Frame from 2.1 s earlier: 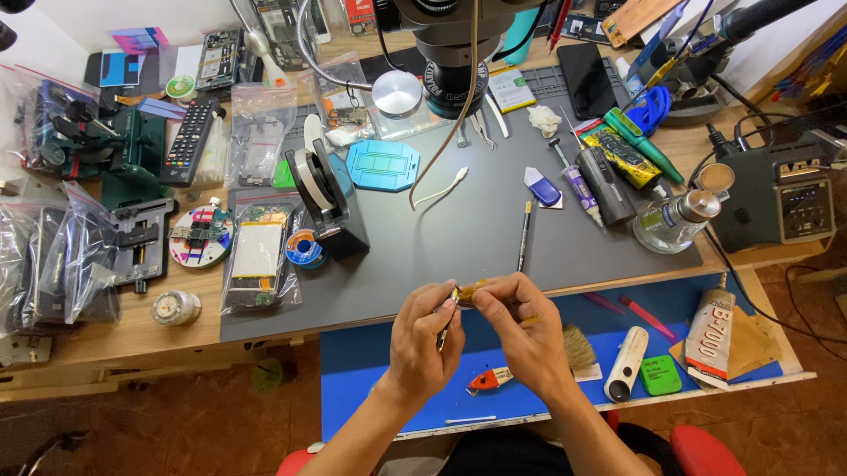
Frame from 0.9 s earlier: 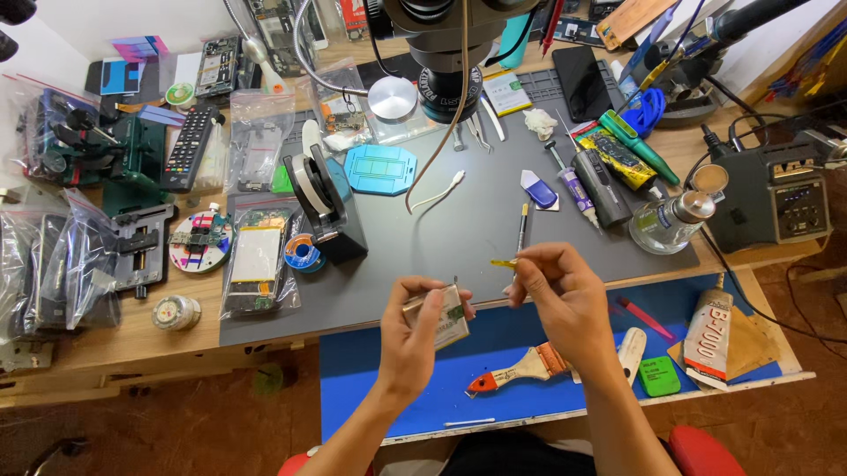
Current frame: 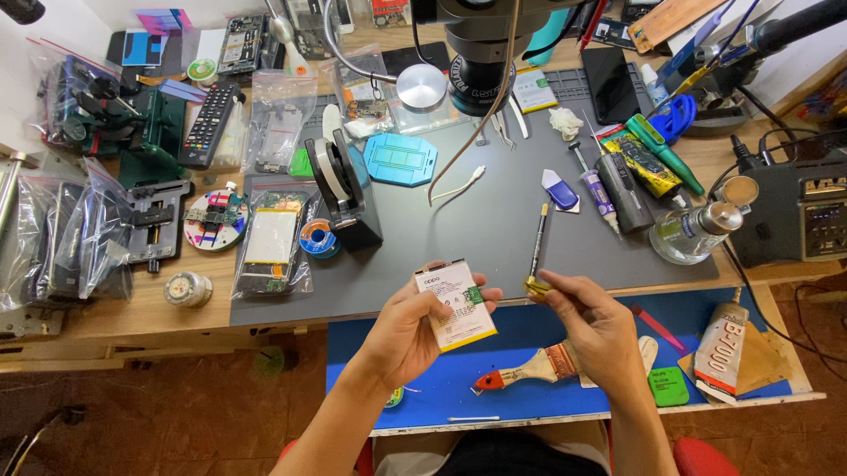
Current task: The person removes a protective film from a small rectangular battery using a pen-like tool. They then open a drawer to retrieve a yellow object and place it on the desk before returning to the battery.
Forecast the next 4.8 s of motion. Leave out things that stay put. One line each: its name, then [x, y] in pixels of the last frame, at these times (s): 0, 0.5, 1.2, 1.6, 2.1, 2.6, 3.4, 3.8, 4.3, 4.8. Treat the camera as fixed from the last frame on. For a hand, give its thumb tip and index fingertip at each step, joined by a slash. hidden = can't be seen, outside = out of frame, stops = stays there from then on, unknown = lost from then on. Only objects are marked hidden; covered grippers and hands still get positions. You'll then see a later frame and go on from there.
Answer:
white rectangular phone battery: [455, 305] [453, 302] [439, 298] [434, 296] [457, 262] [465, 250] [477, 260] [496, 311] [491, 320] [501, 308]
amber protective film: [537, 286] [538, 296] [526, 310] [496, 339] [500, 334] [493, 357] [448, 395] stops
left hand: [450, 314]/[446, 271] [438, 295]/[439, 267] [422, 257]/[425, 271] [417, 255]/[416, 273] [424, 258]/[429, 257] [432, 261]/[438, 250] [440, 265]/[446, 259] [471, 288]/[484, 287] [484, 304]/[477, 318] [494, 305]/[503, 301]
right hand: [550, 296]/[539, 275] [529, 313]/[527, 282] [527, 318]/[510, 307] [515, 337]/[489, 334] [511, 329]/[492, 313] [488, 348]/[483, 350] [471, 360]/[459, 336] [507, 308]/[502, 296] [508, 302]/[507, 320] [508, 285]/[504, 301]

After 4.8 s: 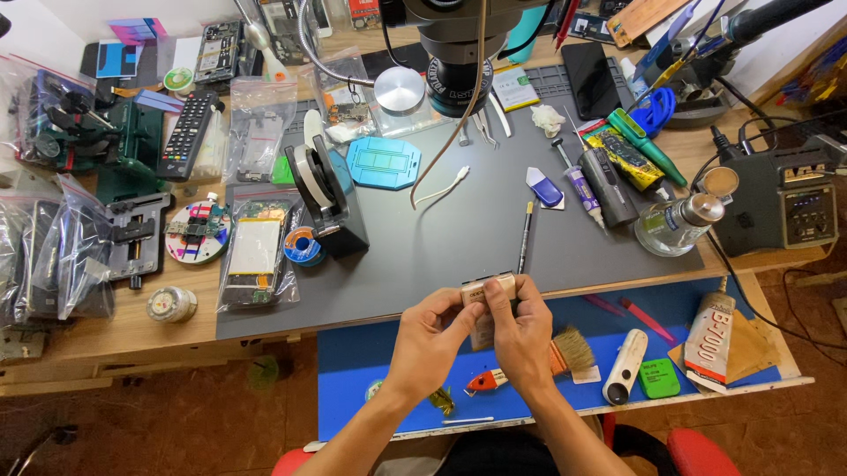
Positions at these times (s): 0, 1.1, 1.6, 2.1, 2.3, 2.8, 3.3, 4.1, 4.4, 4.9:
white rectangular phone battery: [487, 307] [486, 293] [490, 289] [472, 268] [472, 276] [472, 276] [467, 279] [466, 282] [466, 277] [468, 271]
left hand: [480, 305]/[488, 300] [448, 285]/[453, 287] [449, 285]/[455, 285] [437, 275]/[443, 275] [412, 271]/[419, 268] [426, 272]/[429, 264] [419, 270]/[431, 256] [428, 273]/[431, 272] [427, 271]/[431, 271] [414, 267]/[423, 256]
right hand: [493, 284]/[491, 300] [499, 277]/[489, 264] [497, 270]/[485, 259] [477, 294]/[480, 239] [488, 257]/[487, 251] [473, 300]/[466, 253] [475, 300]/[463, 265] [476, 299]/[463, 268] [475, 291]/[459, 260] [466, 292]/[456, 257]

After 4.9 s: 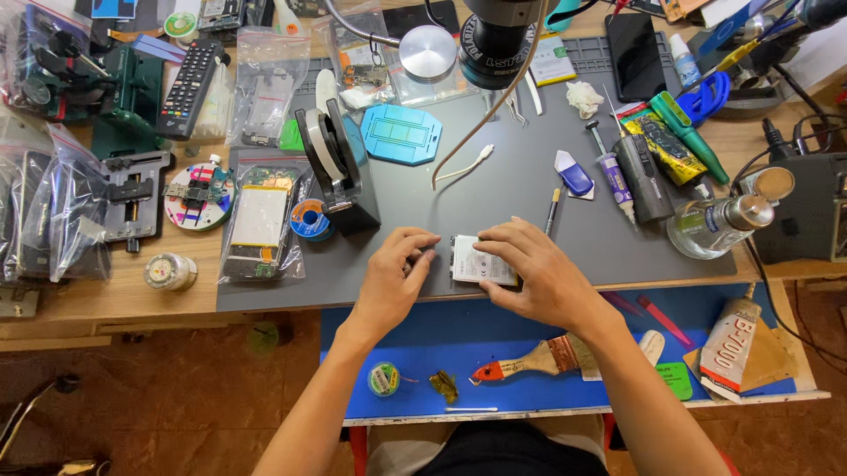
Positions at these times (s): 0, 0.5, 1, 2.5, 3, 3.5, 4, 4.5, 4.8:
white rectangular phone battery: [484, 260] [485, 259] [483, 257] [501, 254] stops
blue solder wire spool: [311, 219] [311, 219] [311, 219] [311, 219] [311, 219] [301, 217] [493, 301] [525, 377] [517, 331]
left hand: [428, 253]/[439, 242] [445, 269]/[447, 263] [450, 273]/[445, 271] [444, 261]/[423, 294] [371, 243]/[365, 273] [314, 225]/[289, 188] [478, 324]/[472, 276] [517, 394]/[524, 333] [506, 350]/[498, 296]
right hand: [481, 283]/[475, 246] [485, 280]/[479, 239] [496, 260]/[487, 240] [575, 279]/[570, 269] [582, 247]/[578, 239] [581, 251]/[577, 244] [492, 362]/[521, 270] [535, 316]/[533, 316] [519, 363]/[514, 371]

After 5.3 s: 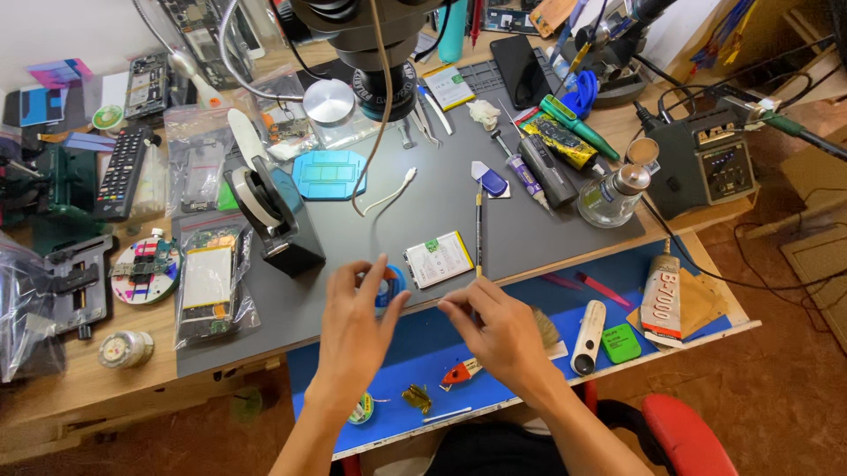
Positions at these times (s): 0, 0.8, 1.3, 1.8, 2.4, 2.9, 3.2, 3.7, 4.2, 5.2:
blue solder wire spool: [386, 286] [357, 280] stops
green-handled soldering iron: [786, 124] [786, 124] [787, 116] [718, 240] [453, 266] [510, 222] [468, 238] [436, 235] [490, 223] outside
left hand: [404, 292]/[386, 257] [403, 289]/[408, 275] [404, 289]/[404, 281] [405, 279]/[405, 274] [396, 278]/[394, 275] [386, 275]/[386, 272] [387, 274]/[386, 272] [387, 273]/[384, 270] [381, 276]/[378, 265] [387, 276]/[382, 258]
right hand: [444, 306]/[447, 308] [648, 233]/[625, 243] [790, 115]/[783, 113] [729, 248]/[722, 251] [461, 272]/[463, 259] [505, 252]/[494, 229] [465, 265]/[455, 249] [426, 264]/[418, 241] [482, 254]/[484, 228] outside

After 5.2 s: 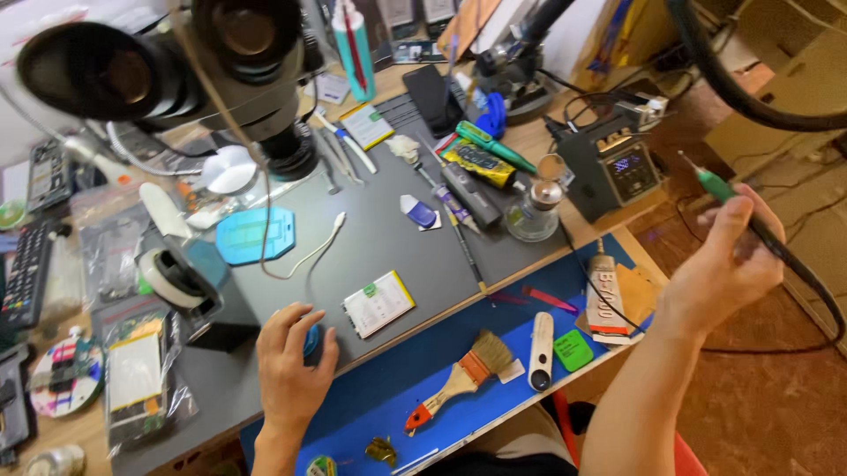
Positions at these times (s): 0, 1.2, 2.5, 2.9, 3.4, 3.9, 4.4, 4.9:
left hand: [329, 332]/[320, 315] [210, 458]/[226, 466] outside outside outside outside outside outside
right hand: [745, 200]/[734, 189] [606, 247]/[600, 259] [286, 398]/[294, 404] outside outside outside outside outside

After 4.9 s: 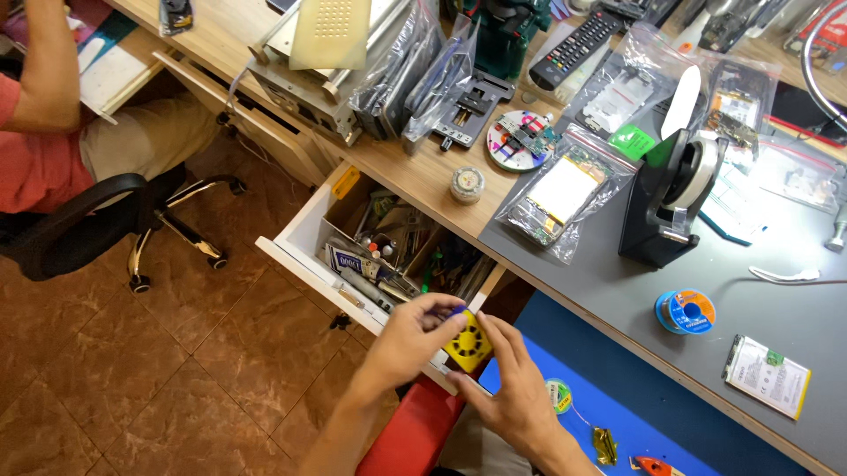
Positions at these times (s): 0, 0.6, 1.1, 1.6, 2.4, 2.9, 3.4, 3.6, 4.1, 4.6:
small white drawer: [352, 308] [352, 308] [352, 308] [352, 308] [352, 308] [356, 302] [407, 234] hidden hidden hidden
yellow and blue mini fan: [467, 341] [523, 327] [540, 327] [536, 279] [348, 27] [342, 21] [342, 21] [342, 21] [342, 21] hidden
left hand: [462, 318]/[464, 305] [473, 335]/[473, 316] [511, 325]/[522, 310] [509, 325]/[517, 311] [515, 342]/[521, 325] unknown
right hand: [456, 377]/[480, 317] [517, 359]/[547, 313] [531, 362]/[565, 316] [537, 317]/[574, 270] [338, 71]/[368, 6] [379, 313]/[368, 303] [444, 268]/[436, 242] [466, 272]/[479, 275] [792, 429]/[809, 421] [804, 429]/[811, 422]

